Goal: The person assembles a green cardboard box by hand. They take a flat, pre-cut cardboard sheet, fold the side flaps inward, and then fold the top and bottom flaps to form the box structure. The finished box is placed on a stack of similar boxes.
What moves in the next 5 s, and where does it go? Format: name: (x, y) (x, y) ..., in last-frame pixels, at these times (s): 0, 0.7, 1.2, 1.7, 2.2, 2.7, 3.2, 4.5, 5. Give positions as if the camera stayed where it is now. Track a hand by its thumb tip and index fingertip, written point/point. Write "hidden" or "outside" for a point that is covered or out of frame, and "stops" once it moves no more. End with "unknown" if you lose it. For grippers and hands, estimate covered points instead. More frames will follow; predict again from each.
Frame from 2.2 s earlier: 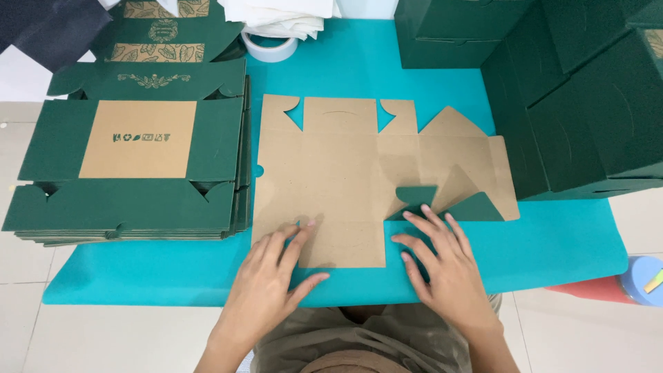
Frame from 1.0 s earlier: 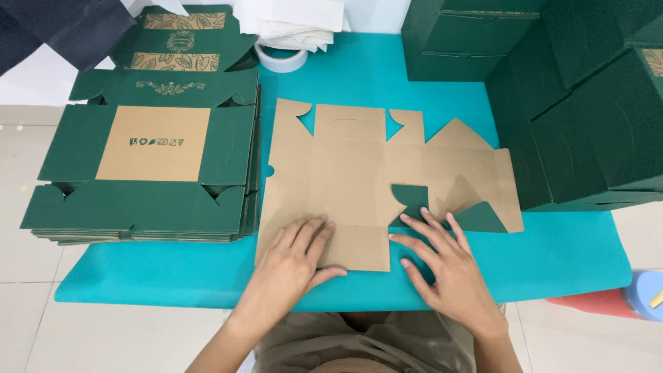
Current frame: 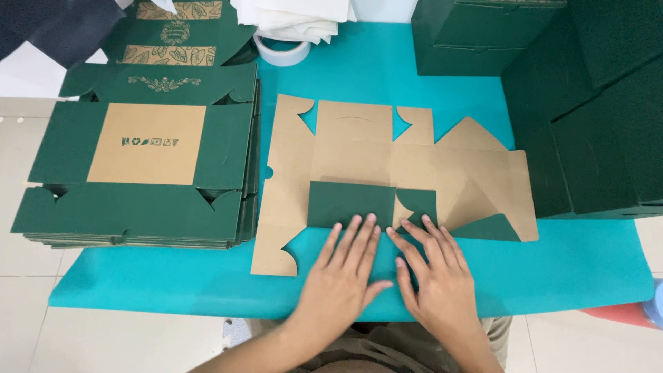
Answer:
green and brown cardboard box blank: (388, 178) (385, 181) (387, 183) (390, 180) (384, 182) (387, 181) (387, 179) (396, 177) (407, 182)
left hand: (396, 284)/(378, 228) (380, 272)/(366, 223) (341, 262)/(332, 222) (328, 263)/(313, 222) (290, 277)/(239, 245) (336, 264)/(299, 219) (330, 270)/(303, 228) (288, 217)/(260, 202) (300, 210)/(256, 185)
right hand: (398, 260)/(390, 231) (404, 260)/(390, 233) (405, 262)/(390, 233) (407, 263)/(392, 234) (405, 263)/(390, 235) (405, 265)/(390, 236) (405, 265)/(391, 235) (406, 265)/(390, 238) (512, 265)/(548, 241)

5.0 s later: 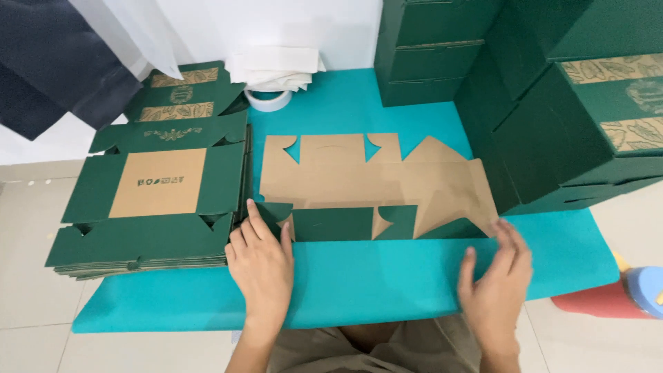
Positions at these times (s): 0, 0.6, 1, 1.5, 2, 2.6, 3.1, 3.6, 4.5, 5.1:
green and brown cardboard box blank: (373, 188) (386, 192) (381, 196) (369, 188) (345, 199) (336, 188) (338, 192) (330, 191) (329, 185) (325, 185)
left hand: (287, 222)/(248, 202) (291, 216)/(271, 176) (307, 195)/(304, 153) (378, 272)/(383, 259) (295, 284)/(319, 254) (253, 247)/(272, 245) (223, 169)/(240, 151) (245, 145)/(267, 130) (391, 252)/(391, 220) (389, 256)/(391, 220)
right hand: (474, 250)/(498, 224) (464, 249)/(482, 237) (418, 284)/(422, 279) (388, 295)/(384, 287) (450, 196)/(449, 180) (377, 118)/(365, 116) (452, 181)/(438, 174) (460, 219)/(440, 199) (434, 199)/(434, 192) (426, 220)/(424, 207)

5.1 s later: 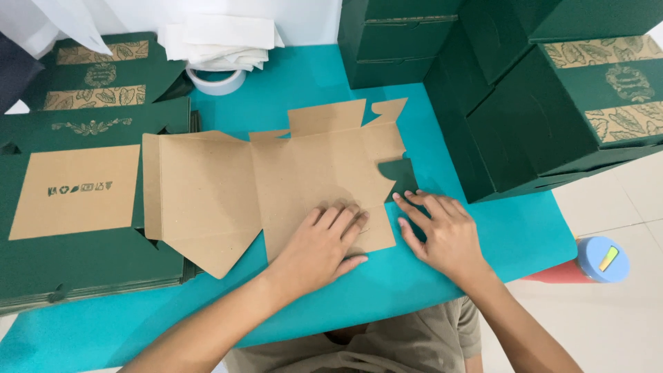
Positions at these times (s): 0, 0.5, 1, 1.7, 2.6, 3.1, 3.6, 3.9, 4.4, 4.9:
green and brown cardboard box blank: (290, 186) (291, 186) (290, 186) (285, 180) (285, 179) (283, 179) (281, 183) (281, 186) (296, 204) (299, 196)
left hand: (364, 261)/(364, 221) (365, 259)/(364, 221) (362, 249)/(360, 220) (345, 207)/(339, 199) (372, 249)/(364, 202) (336, 258)/(314, 212) (307, 277)/(293, 228) (292, 279)/(278, 231) (290, 283)/(299, 269) (286, 250)/(286, 224)
right hand: (401, 220)/(398, 205) (394, 224)/(389, 208) (403, 221)/(395, 210) (400, 225)/(391, 211) (382, 229)/(377, 210) (380, 230)/(370, 208) (371, 245)/(361, 215) (361, 236)/(354, 212) (366, 263)/(356, 231) (343, 269)/(318, 243)

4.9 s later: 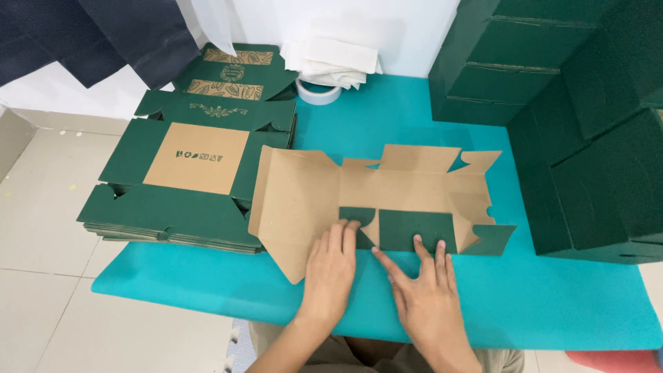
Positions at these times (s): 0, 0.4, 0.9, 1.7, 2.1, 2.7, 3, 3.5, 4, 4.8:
left hand: (348, 247)/(354, 224) (384, 273)/(365, 234) (265, 274)/(297, 242) (344, 278)/(327, 236) (323, 276)/(300, 229) (423, 245)/(415, 199) (416, 241)/(408, 234) (417, 239)/(406, 238) (413, 237)/(408, 241) (427, 257)/(418, 232)
right hand: (395, 281)/(378, 249) (386, 279)/(375, 247) (384, 273)/(377, 247) (386, 271)/(378, 246) (387, 272)/(377, 247) (494, 265)/(526, 240) (504, 244)/(502, 237) (478, 242)/(479, 233) (467, 241)/(453, 236) (448, 246)/(442, 235)

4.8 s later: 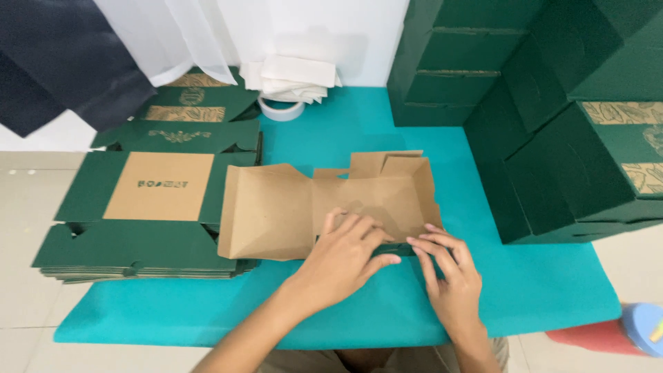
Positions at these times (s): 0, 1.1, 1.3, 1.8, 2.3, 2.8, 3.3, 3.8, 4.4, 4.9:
green and brown cardboard box blank: (334, 205) (343, 211) (338, 213) (338, 211) (343, 207) (340, 210) (347, 209) (365, 211) (366, 203) (369, 197)
left hand: (399, 262)/(389, 238) (348, 263)/(348, 259) (354, 261)/(353, 262) (362, 255)/(364, 260) (368, 258)/(384, 248) (353, 263)/(370, 247) (356, 260)/(374, 261) (384, 275)/(384, 263) (389, 289)/(366, 258) (319, 230)/(319, 201)
right hand: (419, 248)/(412, 239) (422, 246)/(420, 248) (413, 255)/(412, 258) (409, 259)/(406, 259) (408, 260)/(405, 260) (411, 266)/(403, 266) (410, 267)/(398, 260) (404, 268)/(395, 259) (436, 161)/(415, 152) (429, 287)/(416, 254)

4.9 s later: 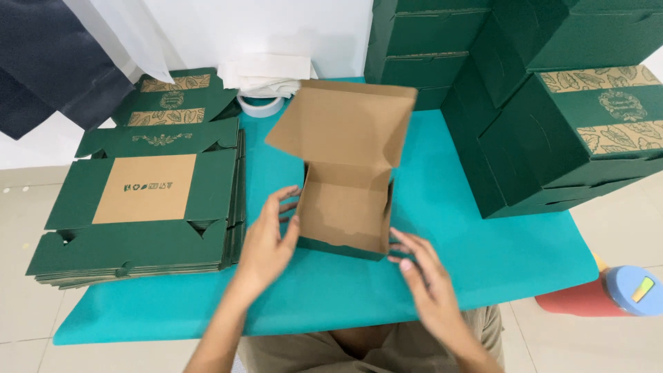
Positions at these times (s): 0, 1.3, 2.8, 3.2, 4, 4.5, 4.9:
green and brown cardboard box blank: (344, 181) (369, 189) (368, 186) (367, 184) (358, 189) stops
left hand: (298, 217)/(297, 189) (330, 243)/(324, 240) (335, 248)/(328, 258) (336, 249)/(329, 258) (324, 257)/(320, 254) (263, 268)/(273, 266) (302, 275)/(299, 266)
right hand: (406, 261)/(393, 232) (403, 241)/(402, 239) (379, 240)/(379, 235) (376, 241)/(368, 239) (365, 251)/(356, 244) (367, 249)/(361, 244) (361, 248)/(357, 238)

